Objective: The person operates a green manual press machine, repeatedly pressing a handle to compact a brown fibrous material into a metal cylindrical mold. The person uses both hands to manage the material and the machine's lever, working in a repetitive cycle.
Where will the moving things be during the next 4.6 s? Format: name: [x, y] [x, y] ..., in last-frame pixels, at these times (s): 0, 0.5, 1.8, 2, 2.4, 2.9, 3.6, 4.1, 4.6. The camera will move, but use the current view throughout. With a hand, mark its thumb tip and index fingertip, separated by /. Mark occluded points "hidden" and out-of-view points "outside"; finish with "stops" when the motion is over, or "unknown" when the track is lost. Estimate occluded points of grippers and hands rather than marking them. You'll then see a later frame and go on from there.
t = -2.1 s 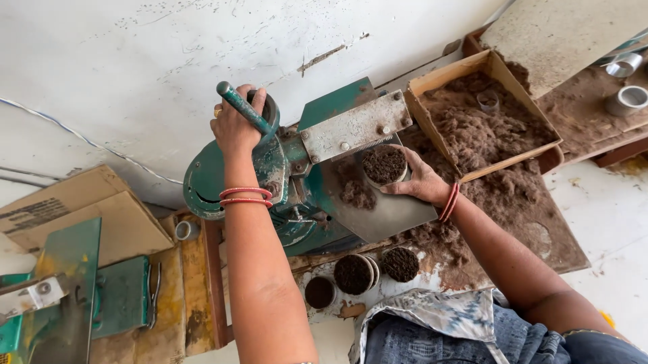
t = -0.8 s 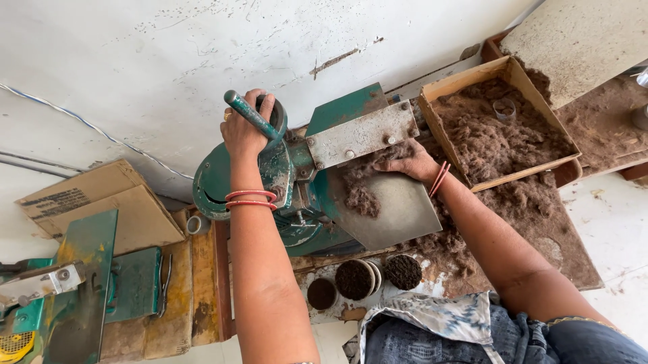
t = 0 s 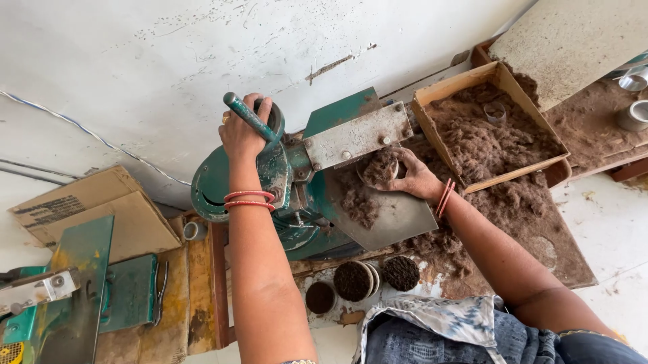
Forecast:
right hand: [381, 190]/[391, 149] [381, 171]/[378, 155] [390, 160]/[386, 142] [392, 146]/[376, 142] [397, 190]/[390, 159] [388, 188]/[394, 151] [391, 154]/[383, 139] [391, 199]/[392, 161] [383, 182]/[385, 154]

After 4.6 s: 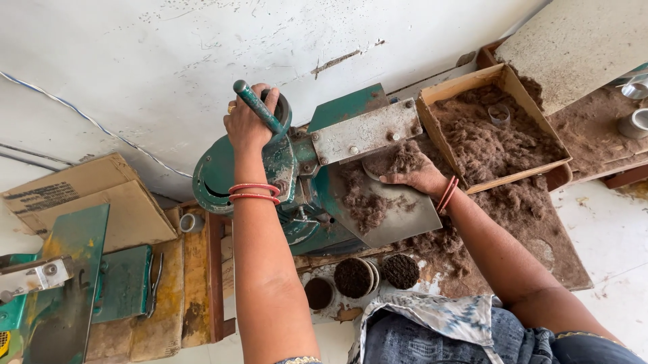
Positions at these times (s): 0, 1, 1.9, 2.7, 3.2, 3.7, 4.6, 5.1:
metal cylindrical mold filled with brown fibers: [382, 164] [389, 172] [376, 158] [382, 167] [381, 157] [395, 177] [380, 156] [390, 175]
right hand: [386, 179]/[388, 151] [392, 194]/[397, 161] [382, 159]/[377, 140] [386, 184]/[393, 151] [392, 148]/[386, 136] [407, 206]/[403, 158] [382, 158]/[382, 134] [400, 204]/[398, 154]

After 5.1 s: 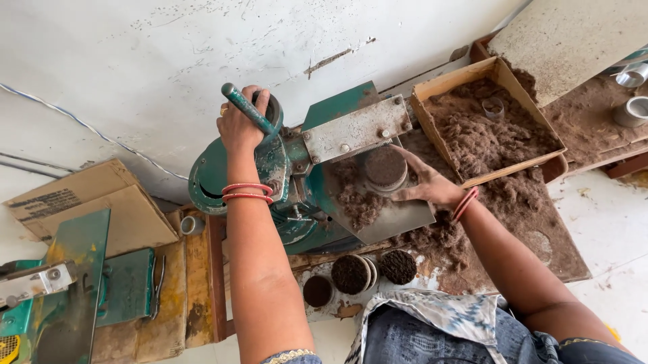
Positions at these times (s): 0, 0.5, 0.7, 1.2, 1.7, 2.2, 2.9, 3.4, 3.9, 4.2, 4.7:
metal cylindrical mold filled with brown fibers: [385, 169] [373, 156] [373, 154] [382, 172] [376, 159] [373, 151] [376, 162] [374, 153] [383, 171] [378, 162] [373, 153]
right hand: [395, 197]/[392, 148] [376, 171]/[383, 137] [376, 156]/[380, 130] [396, 197]/[390, 152] [379, 175]/[391, 138] [382, 157]/[382, 133] [380, 180]/[391, 141] [376, 155]/[377, 132] [391, 198]/[388, 149] [380, 182]/[393, 141] [374, 156]/[372, 140]

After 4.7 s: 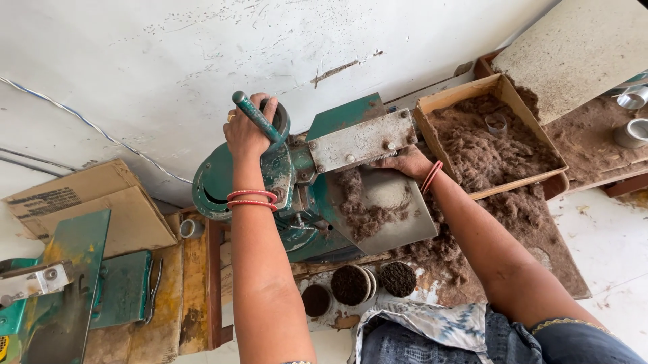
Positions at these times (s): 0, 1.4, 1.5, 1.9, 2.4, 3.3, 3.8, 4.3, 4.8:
metal cylindrical mold filled with brown fibers: [377, 163] [379, 162] [381, 166] [386, 180] [377, 168] [385, 177] [378, 165] [389, 184] [379, 169]
right hand: [378, 166]/[376, 149] [380, 166]/[381, 143] [382, 183]/[389, 145] [390, 205]/[393, 160] [379, 181]/[386, 147] [388, 200]/[393, 156] [378, 170]/[381, 145] [399, 204]/[397, 162] [380, 185]/[393, 147]

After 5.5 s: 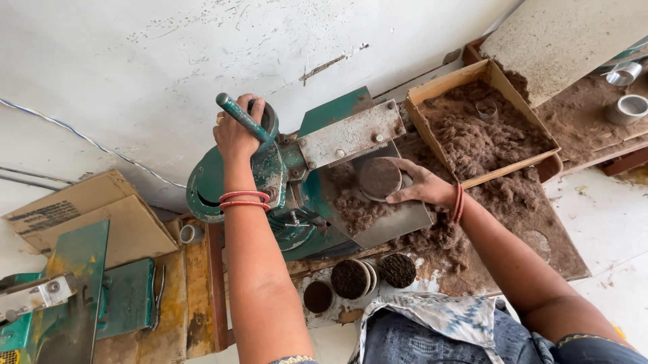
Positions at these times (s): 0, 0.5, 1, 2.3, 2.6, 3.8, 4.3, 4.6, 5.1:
metal cylindrical mold filled with brown fibers: [380, 179] [368, 164] [368, 157] [373, 168] [376, 178] [517, 231] [336, 273] [319, 275] [319, 275]
metal cylindrical mold filled with brown fibers: [398, 270] [398, 270] [398, 270] [398, 270] [398, 270] [398, 270] [398, 270] [398, 270] [377, 269]
right hand: [390, 199]/[386, 158] [372, 179]/[384, 141] [374, 169]/[375, 139] [380, 187]/[381, 149] [386, 201]/[383, 152] [522, 244]/[528, 222] [351, 304]/[353, 259] [400, 306]/[401, 282] [410, 273]/[412, 236]

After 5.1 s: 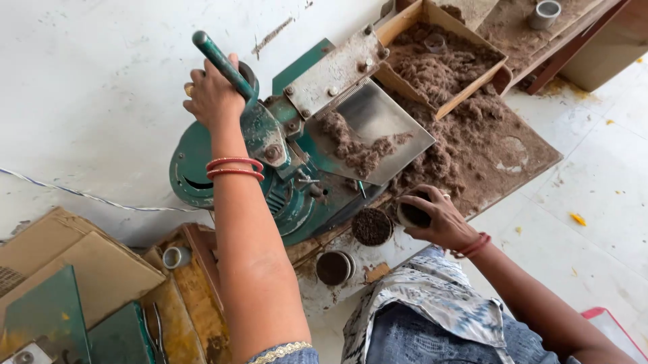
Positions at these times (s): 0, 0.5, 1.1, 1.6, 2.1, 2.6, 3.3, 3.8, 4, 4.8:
metal cylindrical mold filled with brown fibers: [414, 211] [390, 125] [412, 85] [373, 80] [356, 91] [351, 98] [373, 102] [353, 109] [346, 107] [368, 104]
left hand: [233, 54]/[218, 69] [225, 61]/[209, 74] [214, 75]/[198, 80] [207, 79]/[192, 81] [205, 82]/[190, 84] [204, 85]/[189, 87] stops
right hand: [407, 234]/[398, 199] [368, 157]/[361, 130] [383, 168]/[376, 111] [354, 150]/[346, 109] [346, 147]/[344, 106] [337, 142]/[334, 111] [367, 157]/[349, 118] [344, 147]/[339, 111] [339, 139]/[338, 107] [363, 154]/[351, 119]

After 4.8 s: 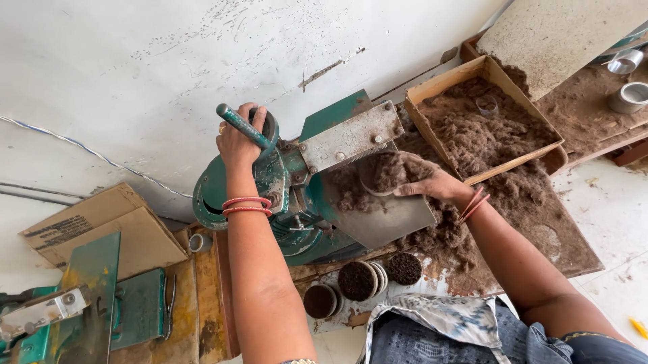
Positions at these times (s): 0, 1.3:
right hand: [396, 196]/[397, 156] [387, 190]/[384, 152]

